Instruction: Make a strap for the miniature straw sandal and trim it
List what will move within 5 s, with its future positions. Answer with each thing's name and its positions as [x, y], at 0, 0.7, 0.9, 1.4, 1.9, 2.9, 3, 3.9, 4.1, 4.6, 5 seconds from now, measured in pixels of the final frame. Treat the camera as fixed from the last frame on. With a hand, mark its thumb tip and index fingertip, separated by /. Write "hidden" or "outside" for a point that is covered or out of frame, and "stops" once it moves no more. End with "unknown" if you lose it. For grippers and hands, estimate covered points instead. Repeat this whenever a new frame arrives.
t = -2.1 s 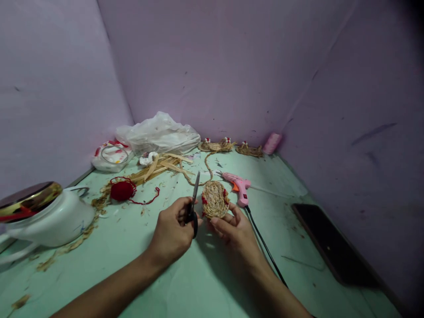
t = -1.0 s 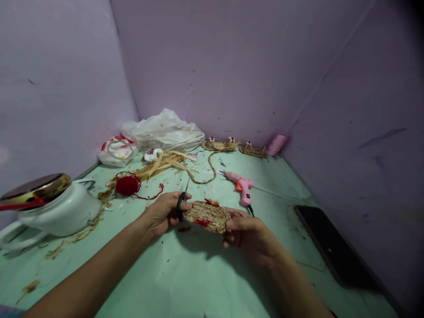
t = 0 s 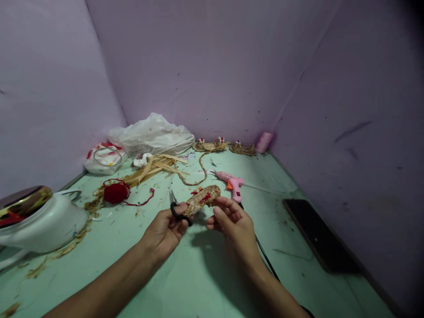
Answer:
black-handled scissors: [174, 204] [176, 200] [176, 200] [181, 197] [189, 212] [189, 221] [189, 219] [188, 223] stops
miniature straw sandal with red yarn: [202, 200] [199, 208] [196, 216] [212, 197] [208, 200] [205, 208] [205, 207] [203, 212] stops
left hand: [185, 209]/[185, 204] [182, 207]/[183, 202] [182, 207]/[185, 202] [181, 218]/[184, 205] [176, 228]/[193, 204] [174, 238]/[186, 225] [177, 235]/[185, 215] [168, 238]/[193, 204] [167, 238]/[191, 202] stops
right hand: [213, 206]/[216, 201] [216, 208]/[214, 192] [208, 215]/[203, 207] [215, 210]/[223, 197] [213, 212]/[217, 201] [213, 218]/[217, 206] [211, 218]/[216, 206] [209, 221]/[214, 210] stops

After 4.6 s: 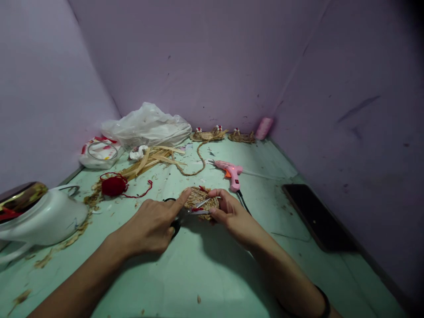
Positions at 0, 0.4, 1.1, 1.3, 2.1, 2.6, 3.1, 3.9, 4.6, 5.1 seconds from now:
black-handled scissors: [185, 212] [185, 213] [144, 174] [160, 179] [139, 170] [170, 194] [167, 191] [188, 202] [183, 199] [192, 213]
miniature straw sandal with red yarn: [201, 201] [201, 201] [201, 199] [202, 197] [196, 202] [196, 206] [191, 182] [211, 196] [221, 190] [229, 189]
left hand: [167, 226]/[189, 190] [168, 226]/[190, 190] [159, 185]/[153, 176] [170, 195]/[165, 181] [151, 181]/[144, 167] [181, 201]/[177, 191] [173, 197]/[172, 191] [205, 212]/[193, 203] [178, 194]/[192, 207] [179, 205]/[195, 230]
right hand: [205, 211]/[208, 199] [204, 210]/[209, 199] [210, 207]/[214, 195] [210, 205]/[214, 193] [200, 211]/[205, 199] [204, 206]/[212, 189] [220, 189]/[221, 187] [208, 196]/[209, 188] [218, 190]/[218, 177] [235, 192]/[225, 180]

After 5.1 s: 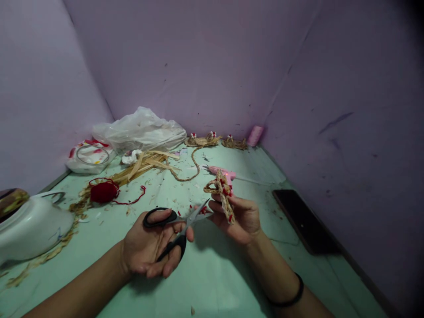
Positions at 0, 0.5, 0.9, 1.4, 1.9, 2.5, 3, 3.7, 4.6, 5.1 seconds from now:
black-handled scissors: [187, 221] [188, 222] [181, 208] [184, 219] [186, 215] [184, 215] [185, 216] [185, 218] [174, 213] [159, 201]
miniature straw sandal with red yarn: [224, 196] [219, 199] [222, 194] [204, 210] [204, 211] [203, 212] [204, 212] [204, 214] [197, 240] [182, 199]
left hand: [174, 212]/[190, 237] [175, 218]/[191, 244] [182, 227]/[181, 217] [178, 234]/[183, 212] [178, 237]/[185, 208] [178, 238]/[181, 207] [178, 239]/[182, 210] [178, 239]/[183, 212] [180, 224]/[182, 218] [170, 206]/[170, 202]
right hand: [230, 199]/[220, 186] [222, 203]/[213, 185] [217, 194]/[223, 184] [196, 210]/[202, 201] unknown

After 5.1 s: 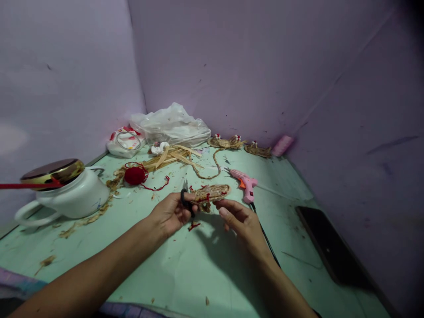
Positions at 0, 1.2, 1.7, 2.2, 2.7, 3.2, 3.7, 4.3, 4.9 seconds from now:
black-handled scissors: [185, 192] [207, 209] [206, 213] [194, 194] [193, 191] [194, 191] [205, 203] [195, 190] [197, 187]
miniature straw sandal with red yarn: [207, 194] [231, 201] [227, 201] [218, 213] [202, 200] [211, 208] [245, 194] [220, 213] [204, 228]
left hand: [195, 199]/[194, 195] [196, 226]/[206, 206] [197, 233]/[207, 220] [203, 209]/[198, 195] [197, 198]/[200, 192] [204, 194]/[200, 192] [199, 218]/[206, 204] [204, 198]/[202, 193] [201, 208]/[203, 191]
right hand: [218, 210]/[216, 205] [237, 194]/[232, 209] [241, 195]/[227, 207] [236, 192]/[227, 215] [229, 202]/[221, 201] [225, 208]/[223, 215] [238, 198]/[233, 196] [208, 226]/[209, 221] [209, 224]/[214, 212]

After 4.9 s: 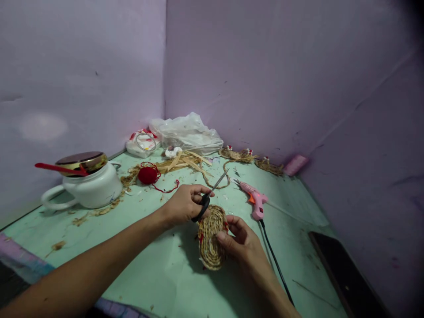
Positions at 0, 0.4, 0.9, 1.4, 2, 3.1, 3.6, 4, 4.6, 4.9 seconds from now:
black-handled scissors: [209, 193] [211, 188] [208, 188] [223, 219] [220, 221] stops
miniature straw sandal with red yarn: [212, 237] [212, 232] [233, 224] [248, 219] [246, 223] [242, 226] [241, 228] [242, 228] [240, 229] [239, 229]
left hand: [212, 215]/[214, 198] [215, 211]/[215, 193] [216, 206]/[211, 195] [216, 237]/[220, 218] [212, 241]/[219, 219] [208, 241]/[216, 220] [208, 241]/[218, 215] [207, 247]/[213, 236] [207, 248]/[212, 241] [209, 243]/[214, 230]
right hand: [219, 233]/[223, 222] [218, 230]/[218, 231] [230, 219]/[226, 216] [241, 217]/[239, 212] [236, 220]/[233, 220] [229, 224]/[227, 226] [229, 226]/[227, 228] [231, 226]/[228, 229] [228, 229]/[227, 233] [227, 227]/[226, 232]

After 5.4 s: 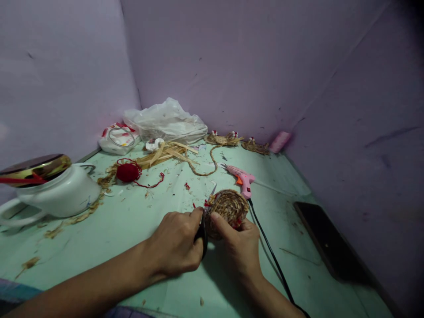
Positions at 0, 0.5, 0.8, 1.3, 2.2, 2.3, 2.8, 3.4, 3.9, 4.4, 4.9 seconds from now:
black-handled scissors: [205, 211] [204, 210] [206, 211] [196, 206] [200, 205] [200, 205] [200, 205] [181, 179] [167, 189] [192, 193] [179, 185]
miniature straw sandal with red yarn: [227, 212] [225, 213] [227, 212] [229, 207] [218, 209] [218, 210] [218, 211] [226, 206] [223, 205] [204, 230] [204, 187]
left hand: [197, 238]/[200, 231] [197, 234]/[201, 224] [196, 236]/[202, 227] [200, 227]/[204, 221] [193, 226]/[202, 201] [193, 227]/[203, 205] [192, 225]/[202, 210] [179, 193]/[181, 189] [162, 195]/[161, 194] [201, 205]/[196, 193] [189, 193]/[187, 186]
right hand: [213, 214]/[215, 220] [211, 215]/[214, 222] [214, 213]/[217, 221] [222, 205]/[223, 200] [207, 214]/[207, 217] [207, 215]/[207, 220] [209, 215]/[211, 223] [220, 205]/[220, 202] [216, 204]/[216, 200] [201, 226]/[196, 226] [228, 196]/[227, 192]

